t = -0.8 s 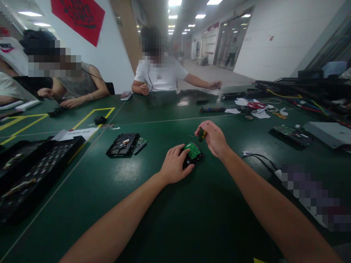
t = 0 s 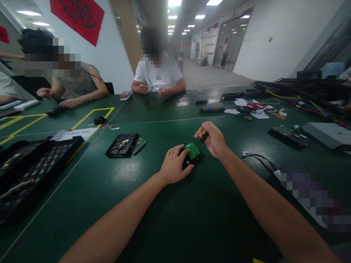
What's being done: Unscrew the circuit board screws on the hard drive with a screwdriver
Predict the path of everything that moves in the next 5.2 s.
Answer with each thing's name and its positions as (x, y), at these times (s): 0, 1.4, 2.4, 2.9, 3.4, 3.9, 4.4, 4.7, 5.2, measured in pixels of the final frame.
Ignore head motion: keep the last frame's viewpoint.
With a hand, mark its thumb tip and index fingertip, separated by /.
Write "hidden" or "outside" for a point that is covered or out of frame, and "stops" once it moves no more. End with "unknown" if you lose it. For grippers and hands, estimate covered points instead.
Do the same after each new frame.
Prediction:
right hand: (204, 121)/(203, 129) (200, 124)/(199, 128) (197, 127)/(202, 128) (204, 123)/(198, 129) (208, 120)/(202, 130) (204, 121)/(203, 127) (201, 124)/(200, 130) (198, 126)/(196, 128) (194, 125)/(197, 124)

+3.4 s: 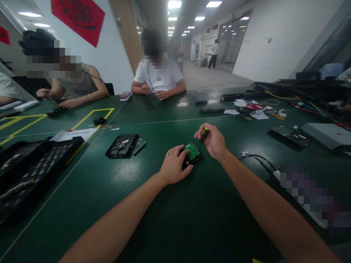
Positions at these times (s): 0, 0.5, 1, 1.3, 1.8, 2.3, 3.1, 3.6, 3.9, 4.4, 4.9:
black and yellow screwdriver: (204, 136) (204, 137) (202, 138) (201, 137) (197, 134) (201, 136) (210, 139) stops
right hand: (208, 121)/(201, 131) (204, 122)/(203, 128) (201, 125)/(200, 131) (198, 127)/(196, 129) (194, 126)/(197, 125) (199, 132)/(200, 127) (206, 143)/(212, 130) stops

